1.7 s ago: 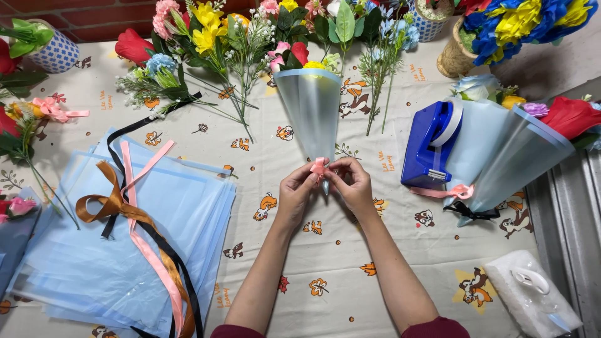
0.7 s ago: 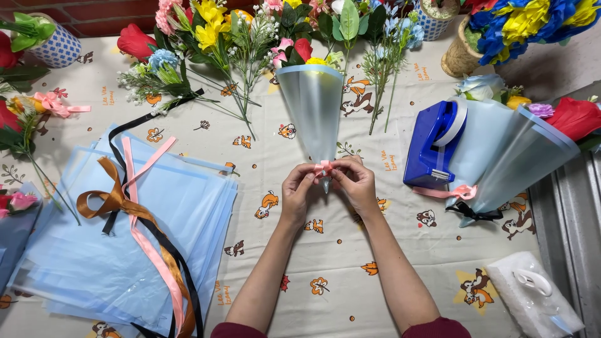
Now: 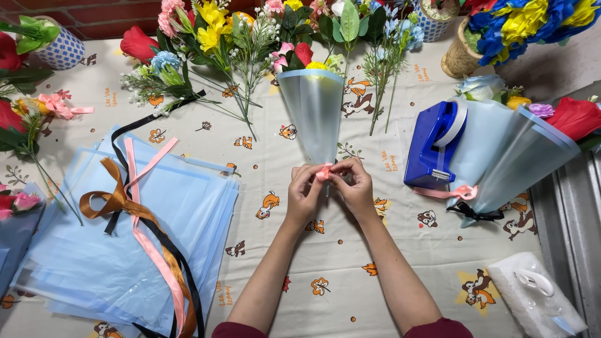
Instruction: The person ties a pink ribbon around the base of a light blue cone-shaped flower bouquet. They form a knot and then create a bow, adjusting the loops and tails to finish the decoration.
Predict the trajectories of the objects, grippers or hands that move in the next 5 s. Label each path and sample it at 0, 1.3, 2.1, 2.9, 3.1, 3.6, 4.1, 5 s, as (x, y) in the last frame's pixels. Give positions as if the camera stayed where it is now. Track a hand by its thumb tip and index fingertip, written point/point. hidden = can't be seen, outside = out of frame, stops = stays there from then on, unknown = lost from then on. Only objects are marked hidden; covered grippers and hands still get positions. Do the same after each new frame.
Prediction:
left hand: (324, 176)/(329, 163) (327, 171)/(328, 176) (324, 170)/(320, 169) (317, 167)/(313, 167) (315, 165)/(310, 167) (324, 173)/(318, 173) (328, 177)/(325, 176) (332, 178)/(329, 178)

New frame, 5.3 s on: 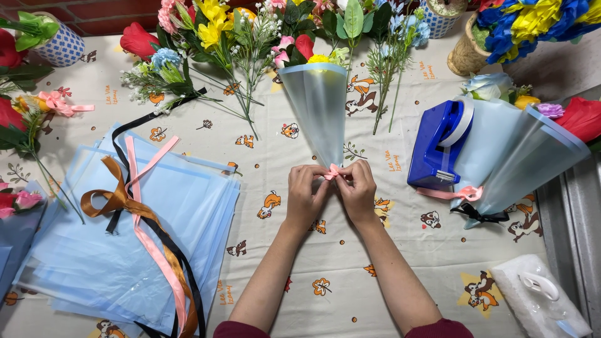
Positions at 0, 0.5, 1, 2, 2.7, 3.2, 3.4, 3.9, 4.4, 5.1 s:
pink satin ribbon: (333, 173) (328, 172) (331, 176) (336, 178) (331, 176) (333, 175) (332, 176) (322, 175) stops
left hand: (330, 178)/(327, 177) (327, 174)/(322, 175) (330, 181)/(325, 181) (325, 188)/(317, 190) (313, 174)/(312, 168) (328, 187)/(318, 187) (324, 183)/(320, 182) (308, 169)/(307, 161) (322, 179)/(315, 167) (321, 181)/(321, 172)
right hand: (337, 170)/(342, 174) (331, 172)/(335, 172) (334, 165)/(335, 167) (345, 157)/(349, 161) (346, 155)/(349, 154) (349, 155)/(346, 159) (336, 165)/(338, 167) (339, 164)/(339, 161) (326, 174)/(323, 172) (331, 165)/(336, 165)

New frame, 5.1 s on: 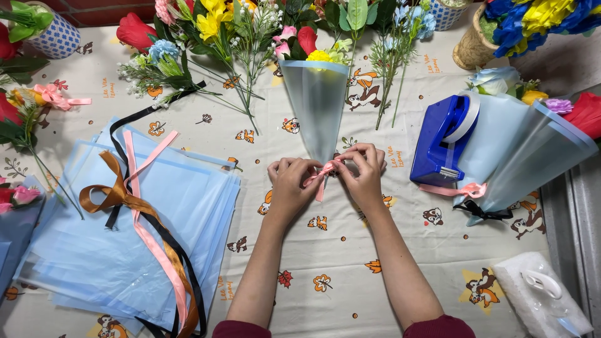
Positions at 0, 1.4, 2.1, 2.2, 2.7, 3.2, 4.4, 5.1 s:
left hand: (323, 177)/(322, 168) (321, 177)/(324, 169) (321, 175)/(322, 168) (321, 176)/(322, 169) (322, 177)/(324, 169) (319, 171)/(311, 156) (320, 183)/(310, 170) (311, 162)/(306, 157)
right hand: (333, 161)/(338, 160) (333, 174)/(341, 152) (332, 184)/(330, 176) (335, 182)/(331, 178) (328, 179)/(331, 178) (326, 173)/(325, 170) (328, 169)/(328, 168) (318, 173)/(318, 167)

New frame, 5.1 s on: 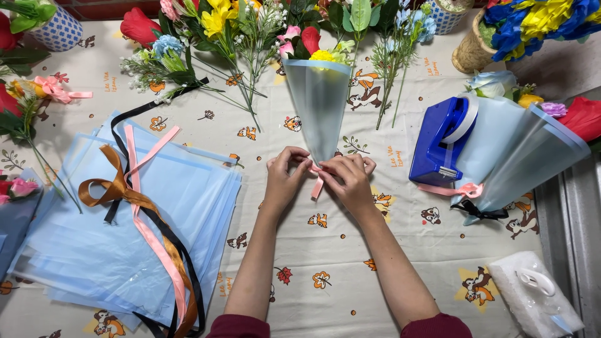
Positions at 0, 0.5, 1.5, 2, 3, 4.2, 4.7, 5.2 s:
pink satin ribbon: (318, 174) (321, 169) (327, 168) (329, 168) (328, 171) (330, 174) (334, 175) (326, 176)
left hand: (313, 160)/(308, 155) (318, 165)/(307, 157) (322, 164)/(321, 162) (320, 164)/(308, 151) (336, 177)/(320, 163) (330, 177)/(326, 182) (329, 173)/(325, 176) (321, 163)/(321, 174)
right hand: (319, 171)/(320, 165) (323, 167)/(325, 164) (331, 163)/(332, 162) (333, 162)/(333, 166) (334, 161)/(333, 167) (332, 163)/(332, 170) (337, 163)/(336, 172) (326, 171)/(329, 175)

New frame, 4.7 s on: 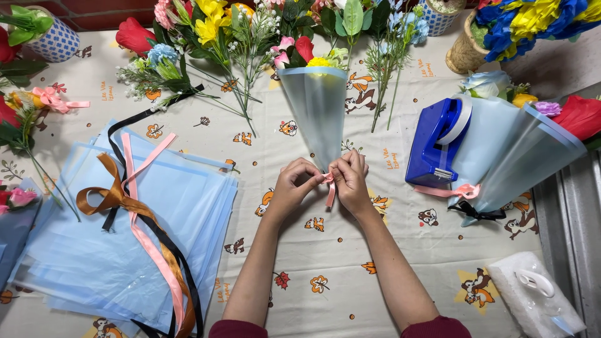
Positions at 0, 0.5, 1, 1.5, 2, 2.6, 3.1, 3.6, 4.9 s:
left hand: (325, 177)/(321, 180) (316, 167)/(316, 178) (314, 164)/(313, 179) (322, 183)/(318, 171) (310, 172)/(313, 163) (306, 167)/(313, 161) (319, 172)/(317, 164) (317, 169)/(317, 159) (323, 175)/(325, 165)
right hand: (331, 167)/(332, 175) (321, 175)/(325, 179) (328, 169)/(324, 180) (328, 163)/(335, 158) (324, 169)/(332, 159) (341, 155)/(346, 152) (330, 162)/(340, 169) (321, 172)/(327, 171) (328, 170)/(331, 168)

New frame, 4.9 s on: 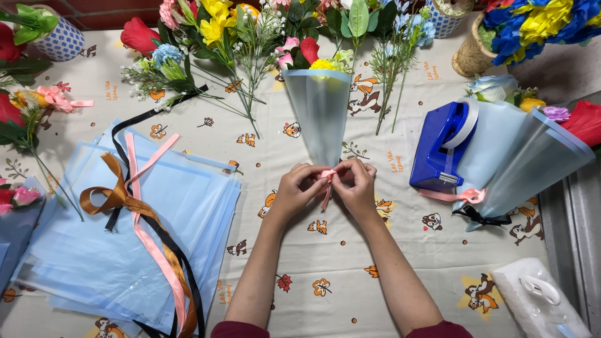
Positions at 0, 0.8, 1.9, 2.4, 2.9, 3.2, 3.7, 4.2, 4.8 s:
left hand: (326, 178)/(329, 168) (325, 177)/(320, 178) (328, 178)/(324, 173) (334, 190)/(329, 173) (308, 174)/(310, 163) (319, 181)/(316, 175) (320, 188)/(318, 178) stops
right hand: (332, 173)/(335, 171) (331, 176)/(335, 176) (338, 175)/(342, 180) (341, 170)/(347, 156) (344, 167)/(337, 162) (345, 161)/(342, 164) (327, 172)/(334, 173) (324, 176)/(338, 168) (335, 166)/(335, 174)

